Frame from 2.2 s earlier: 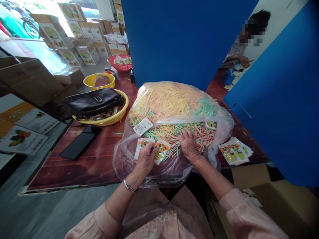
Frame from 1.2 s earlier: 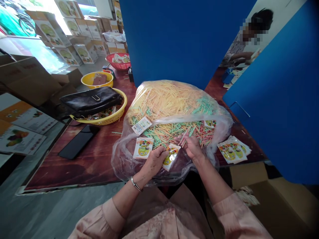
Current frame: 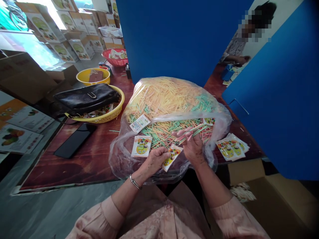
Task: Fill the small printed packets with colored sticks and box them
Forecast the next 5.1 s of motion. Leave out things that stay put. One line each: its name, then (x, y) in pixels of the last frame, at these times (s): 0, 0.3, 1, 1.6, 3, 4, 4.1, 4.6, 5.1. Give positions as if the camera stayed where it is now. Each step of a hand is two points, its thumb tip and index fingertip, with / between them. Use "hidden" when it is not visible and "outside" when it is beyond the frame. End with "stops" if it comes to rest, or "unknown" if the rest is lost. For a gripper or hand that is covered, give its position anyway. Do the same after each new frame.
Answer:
small printed packet: (171, 157) (170, 156) (171, 147) (173, 140) (186, 145) (229, 150) stops
small printed packet: (142, 146) (142, 146) (142, 146) (142, 146) (142, 146) (142, 146) (142, 146) (140, 145) (161, 152)
bunch of colored sticks: (190, 131) (187, 135) (177, 134) (176, 131) hidden hidden hidden hidden hidden
left hand: (173, 154)/(167, 159) (170, 151)/(167, 156) (170, 143)/(167, 145) (173, 136)/(170, 137) (177, 145)/(177, 143) (143, 143)/(136, 141) (142, 143)/(137, 141) (139, 140)/(139, 140) (162, 147)/(158, 147)
right hand: (187, 134)/(186, 133) (183, 138)/(181, 137) (177, 136)/(174, 130) (178, 132)/(175, 129) (190, 145)/(187, 140) (195, 139)/(193, 137) (194, 139)/(193, 138) (196, 138)/(193, 138) (196, 133)/(195, 135)

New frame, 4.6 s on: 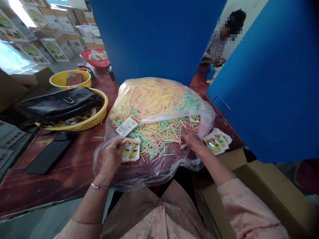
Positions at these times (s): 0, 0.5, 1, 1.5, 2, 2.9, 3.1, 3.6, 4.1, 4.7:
small printed packet: (127, 149) (148, 155) (158, 155) (159, 158) (161, 156) (163, 153) (165, 155) (163, 158) (215, 142) (212, 143)
bunch of colored sticks: hidden (186, 132) (175, 135) (166, 139) (163, 140) (175, 136) (180, 136) hidden hidden hidden
left hand: (126, 145)/(126, 145) (149, 149)/(146, 150) (157, 149)/(156, 155) (161, 151)/(158, 156) (163, 148)/(161, 148) (162, 146)/(161, 147) (165, 149)/(163, 150) (163, 150)/(162, 150) (161, 149)/(160, 150) (127, 150)/(125, 148)
right hand: (184, 136)/(181, 136) (184, 131)/(182, 133) (175, 132)/(175, 132) (166, 141)/(161, 140) (162, 141)/(159, 131) (176, 137)/(174, 129) (181, 131)/(180, 127) (166, 149)/(166, 137) (214, 139)/(213, 138) (187, 141)/(181, 133)

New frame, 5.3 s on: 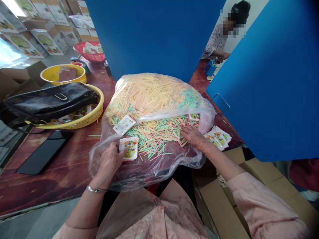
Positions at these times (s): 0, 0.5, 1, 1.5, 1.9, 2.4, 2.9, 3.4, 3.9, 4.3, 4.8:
small printed packet: (129, 149) (128, 148) (123, 147) (155, 152) (163, 155) (160, 154) (153, 143) (146, 147) (157, 153) (162, 153) (209, 142)
bunch of colored sticks: hidden hidden (189, 131) (180, 132) (175, 130) (163, 137) hidden hidden hidden hidden hidden
few colored sticks: hidden hidden hidden hidden hidden hidden hidden (163, 142) (172, 134) (163, 141) hidden
left hand: (126, 148)/(120, 148) (125, 147)/(124, 144) (119, 144)/(120, 142) (152, 149)/(151, 154) (159, 150)/(159, 155) (158, 148)/(161, 148) (150, 141)/(151, 141) (144, 144)/(145, 145) (153, 150)/(153, 152) (159, 150)/(159, 150) (147, 147)/(146, 146)
right hand: (184, 135)/(181, 134) (184, 136)/(181, 135) (187, 130)/(185, 131) (179, 130)/(178, 130) (178, 130)/(176, 130) (164, 143)/(160, 134) (169, 142)/(165, 139) (166, 146)/(163, 148) (173, 133)/(175, 126) (163, 145)/(161, 137) (208, 139)/(206, 137)

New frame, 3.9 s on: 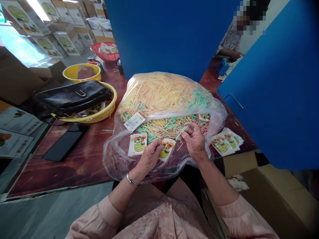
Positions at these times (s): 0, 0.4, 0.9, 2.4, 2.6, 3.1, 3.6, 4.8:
small printed packet: (166, 150) (172, 150) (219, 143) (225, 145) stops
small printed packet: (138, 144) (138, 144) (138, 144) (139, 144) (139, 144) (142, 141) (169, 151) (175, 152)
few colored sticks: (182, 133) (173, 139) hidden hidden hidden hidden hidden hidden
bunch of colored sticks: hidden hidden hidden hidden hidden (197, 132) (197, 131) (177, 140)
left hand: (162, 147)/(162, 149) (168, 148)/(167, 148) (156, 144)/(155, 143) (132, 144)/(134, 142) (131, 144)/(134, 140) (139, 139)/(138, 138) (164, 146)/(163, 150) (175, 148)/(173, 148)
right hand: (182, 132)/(184, 124) (173, 142)/(171, 135) (218, 140)/(216, 138) (194, 138)/(193, 137) (195, 138)/(193, 137) (194, 134)/(192, 133) (197, 131)/(194, 130) (181, 137)/(176, 129)

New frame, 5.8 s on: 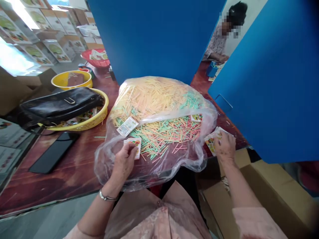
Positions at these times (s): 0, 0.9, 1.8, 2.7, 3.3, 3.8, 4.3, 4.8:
small printed packet: (133, 148) (131, 149) (133, 148) (163, 154) (167, 154) (168, 156) (166, 154) (197, 141)
bunch of colored sticks: hidden hidden hidden (177, 133) (181, 129) (172, 137) (165, 140) hidden
right hand: (213, 137)/(214, 132) (176, 139)/(173, 137) (174, 137)/(173, 138) (177, 132)/(176, 135) (178, 128)/(176, 130) (171, 136)/(168, 138) (169, 138)/(163, 135) (200, 139)/(199, 137)

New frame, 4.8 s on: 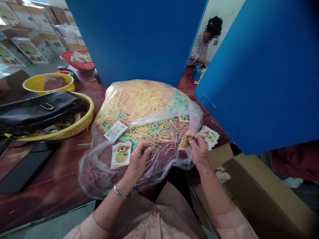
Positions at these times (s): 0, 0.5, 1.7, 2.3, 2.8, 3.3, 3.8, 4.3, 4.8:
small printed packet: (186, 141) (198, 144) stops
small printed packet: (121, 155) (121, 155) (122, 153) (123, 153) (132, 150) (141, 152) (148, 155) (142, 159) (143, 159)
left hand: (151, 148)/(151, 149) (118, 155)/(115, 156) (116, 150)/(118, 151) (121, 151)/(122, 151) (131, 150)/(132, 149) (138, 150)/(139, 152) (145, 154)/(144, 159) (140, 156)/(140, 159) (142, 156)/(140, 161)
right hand: (188, 139)/(187, 137) (176, 138)/(172, 137) (151, 135)/(149, 133) (155, 136)/(155, 135) (158, 136)/(156, 135) (161, 135)/(157, 135) (164, 132)/(163, 131) (159, 139)/(159, 137) (161, 137)/(160, 135)

